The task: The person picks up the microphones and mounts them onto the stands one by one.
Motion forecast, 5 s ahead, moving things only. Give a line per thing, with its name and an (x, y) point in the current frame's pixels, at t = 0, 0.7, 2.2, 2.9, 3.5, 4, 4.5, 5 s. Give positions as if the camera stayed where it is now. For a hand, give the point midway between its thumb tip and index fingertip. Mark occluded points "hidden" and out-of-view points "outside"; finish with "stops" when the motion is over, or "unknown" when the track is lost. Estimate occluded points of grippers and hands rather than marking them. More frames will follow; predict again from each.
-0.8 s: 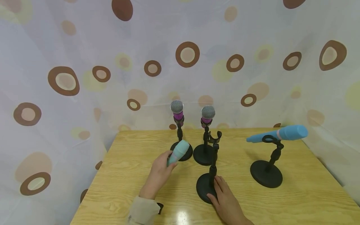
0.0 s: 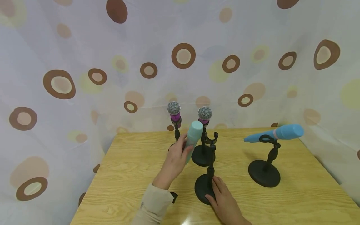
mint green microphone: (193, 137) (202, 124) (212, 129) stops
left hand: (196, 138) (206, 125) (217, 133) (216, 136) (210, 148) (218, 164) (218, 167) (218, 168)

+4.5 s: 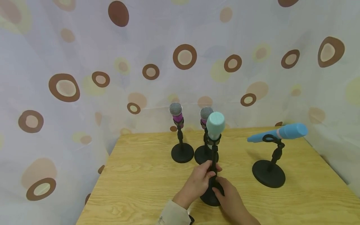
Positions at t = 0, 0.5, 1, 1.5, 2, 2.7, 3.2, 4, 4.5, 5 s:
mint green microphone: (214, 130) (214, 130) (214, 130) (213, 129) (214, 132) (214, 137) (214, 138) (215, 140) (214, 142) (214, 145)

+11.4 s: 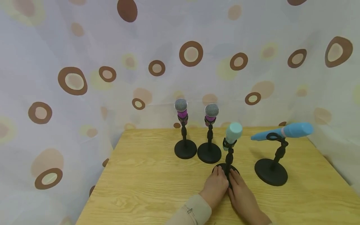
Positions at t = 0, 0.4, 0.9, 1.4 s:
mint green microphone: (232, 136) (234, 133) (237, 127) (242, 125)
black microphone stand with round base: (229, 160) (231, 156) (234, 151) (239, 148)
left hand: (225, 174) (228, 170) (230, 166) (235, 162)
right hand: (230, 177) (233, 173) (236, 168) (240, 165)

